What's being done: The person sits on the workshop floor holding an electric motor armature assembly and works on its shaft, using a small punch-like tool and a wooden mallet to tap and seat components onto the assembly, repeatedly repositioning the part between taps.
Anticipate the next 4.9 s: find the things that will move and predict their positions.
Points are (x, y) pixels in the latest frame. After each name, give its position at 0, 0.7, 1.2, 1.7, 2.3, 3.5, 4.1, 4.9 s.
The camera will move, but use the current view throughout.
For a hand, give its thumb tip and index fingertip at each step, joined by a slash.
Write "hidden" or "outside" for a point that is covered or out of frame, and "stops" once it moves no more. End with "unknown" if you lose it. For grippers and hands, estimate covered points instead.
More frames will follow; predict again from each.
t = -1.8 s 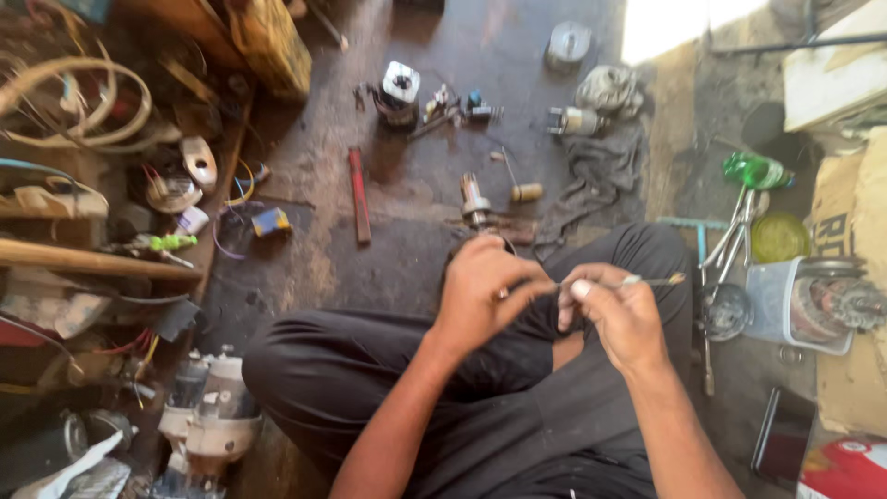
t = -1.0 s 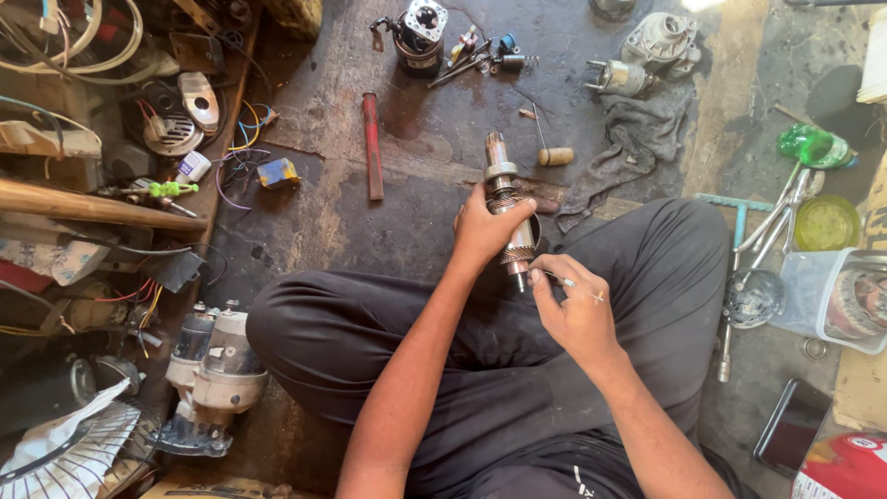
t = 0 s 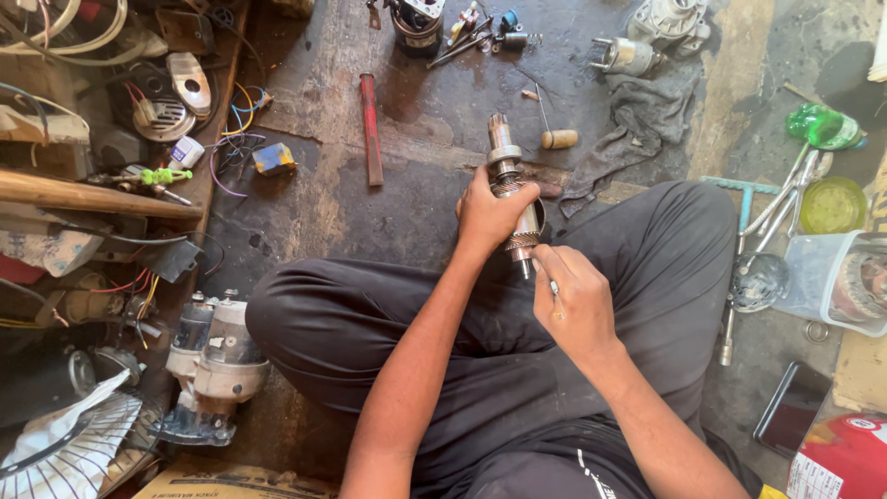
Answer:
metal motor armature with shaft: (513, 195) (517, 199) (516, 196) (514, 191) (522, 183) (531, 224) stops
thin metal pick tool: (553, 286) (589, 295) (573, 271) (572, 266) (565, 263) (573, 306) (566, 304) (564, 298)
left hand: (535, 188)/(504, 170) (537, 192)/(506, 182) (538, 185)/(497, 177) (535, 183)/(497, 176) (541, 175)/(502, 169) (548, 208)/(510, 200) (543, 209)/(508, 199) (541, 208)/(507, 200)
right hand: (542, 264)/(536, 248) (557, 275)/(554, 267) (544, 254)/(542, 249) (540, 249)/(540, 243) (549, 244)/(547, 229) (559, 287)/(559, 275) (554, 284)/(553, 271) (551, 278)/(547, 267)

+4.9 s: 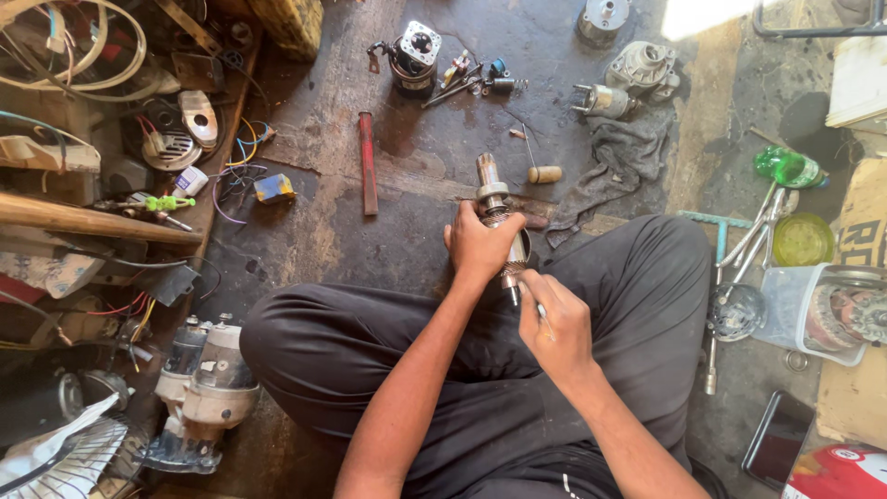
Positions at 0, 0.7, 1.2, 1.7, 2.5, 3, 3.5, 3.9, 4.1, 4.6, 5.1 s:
metal motor armature with shaft: (502, 230) (501, 228) (505, 234) (504, 240) (508, 222) stops
thin metal pick tool: (541, 309) (548, 311) hidden hidden (575, 281) (567, 276) (564, 290) (563, 291) (560, 288) (557, 288) (556, 295)
left hand: (519, 217)/(485, 211) (520, 218)/(485, 210) (524, 226)/(489, 216) (524, 232)/(489, 219) (529, 214)/(516, 211) (531, 203)/(519, 199) (529, 207)/(520, 204) stops

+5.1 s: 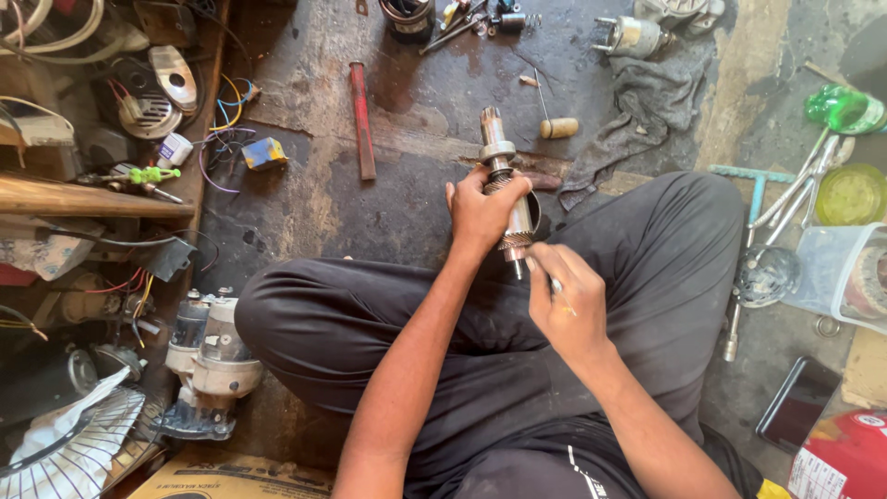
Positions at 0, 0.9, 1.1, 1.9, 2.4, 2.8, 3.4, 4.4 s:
thin metal pick tool: (556, 286) (568, 261) (559, 262) (534, 272) (539, 280) (536, 285) (531, 296) (533, 280)
right hand: (536, 258)/(531, 248) (529, 245)/(529, 238) (526, 245)/(525, 237) (520, 251)/(517, 239) (521, 255)/(518, 243) (522, 262)/(518, 245) (519, 266)/(513, 251) (515, 260)/(512, 248)

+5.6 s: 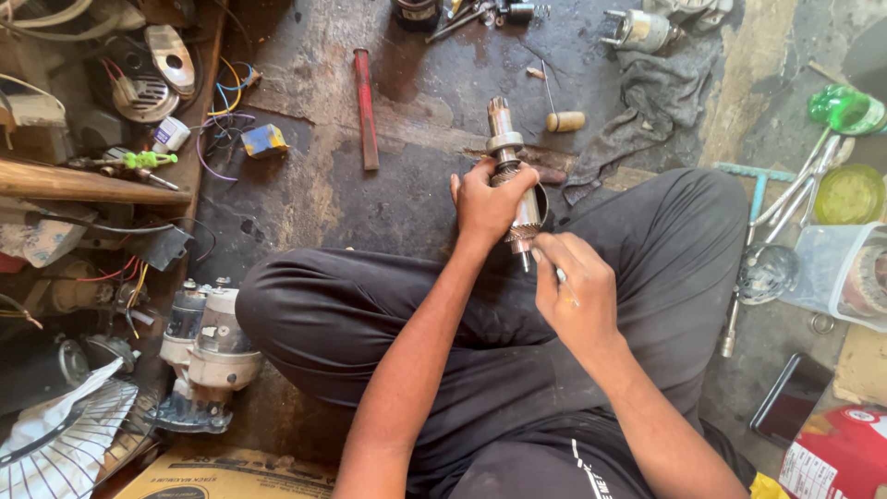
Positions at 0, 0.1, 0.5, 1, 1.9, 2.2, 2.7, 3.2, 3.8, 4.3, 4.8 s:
thin metal pick tool: (560, 273) (559, 271) (555, 277) (633, 234) hidden hidden hidden hidden hidden hidden hidden
wooden-handled awl: (563, 121) (563, 121) (563, 121) (563, 121) (565, 98) (682, 210) (605, 303) (590, 253) (587, 226) (561, 247) (662, 264)
right hand: (542, 252)/(538, 240) (539, 251)/(537, 239) (540, 252)/(536, 240) (573, 234)/(565, 230) (575, 101)/(570, 85) (687, 199)/(701, 204) (565, 260)/(571, 251) (540, 246)/(537, 237) (532, 236)/(530, 232) (528, 250)/(529, 245) (576, 260)/(574, 254)

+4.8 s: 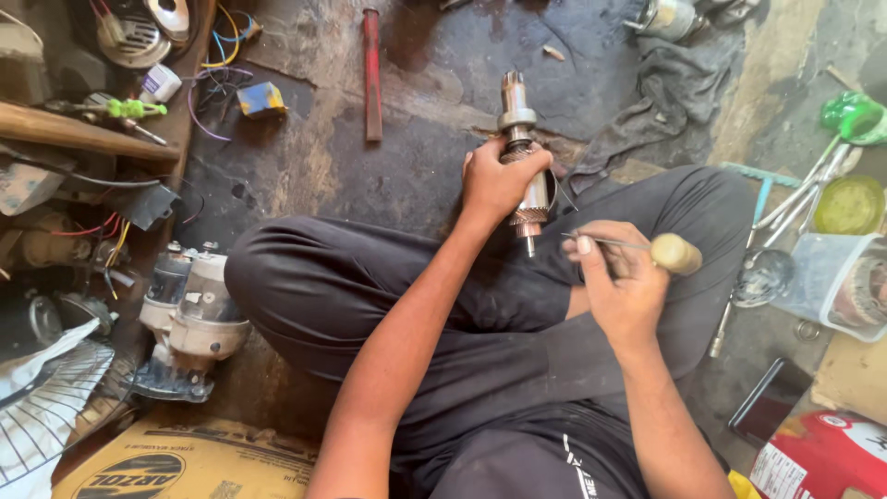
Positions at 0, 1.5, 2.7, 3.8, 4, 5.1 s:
metal motor armature with shaft: (523, 165) (515, 144) (517, 166) (515, 150) stops
wooden-handled awl: (672, 252) (600, 191) (580, 224) (581, 216) (581, 217) (579, 227)
left hand: (546, 155)/(528, 146) (537, 138)/(528, 139) (539, 161)/(527, 155) (538, 144)/(528, 145) stops
right hand: (585, 242)/(584, 235) (538, 211)/(545, 203) (536, 233)/(541, 222) (534, 221)/(540, 210) (538, 224)/(543, 211) (538, 227)/(541, 216)

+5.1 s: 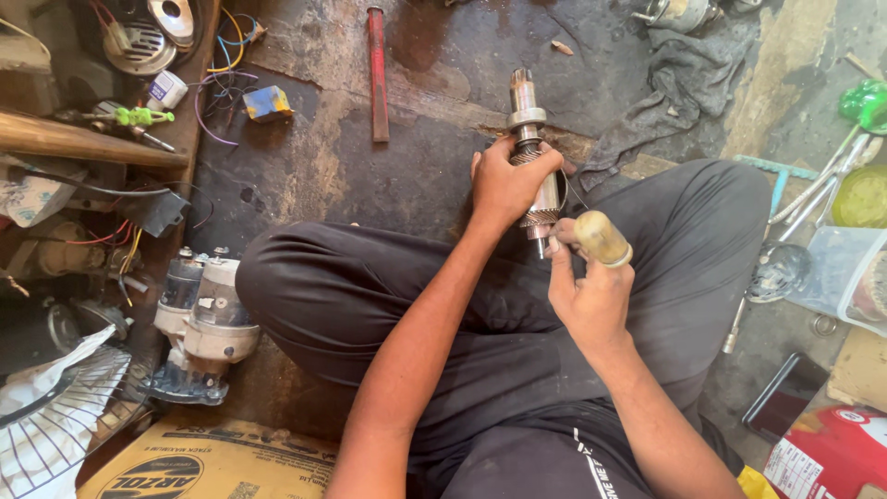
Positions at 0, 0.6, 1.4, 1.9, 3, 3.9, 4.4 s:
metal motor armature with shaft: (532, 164) (534, 167) (530, 165) (533, 162) (546, 223) (548, 191) (531, 184)
wooden-handled awl: (601, 240) (608, 234) (620, 240) (582, 216) hidden (719, 182) (643, 243)
left hand: (556, 155)/(544, 156) (557, 160)/(543, 162) (555, 161)/(545, 163) (554, 147)/(538, 137) (571, 207)/(542, 189) (565, 205)/(557, 200) (559, 177)/(518, 153)
right hand: (558, 239)/(562, 228) (560, 245)/(564, 233) (557, 241)/(560, 240) (558, 225)/(558, 207) outside (638, 210)/(633, 199) (569, 260)/(575, 247)

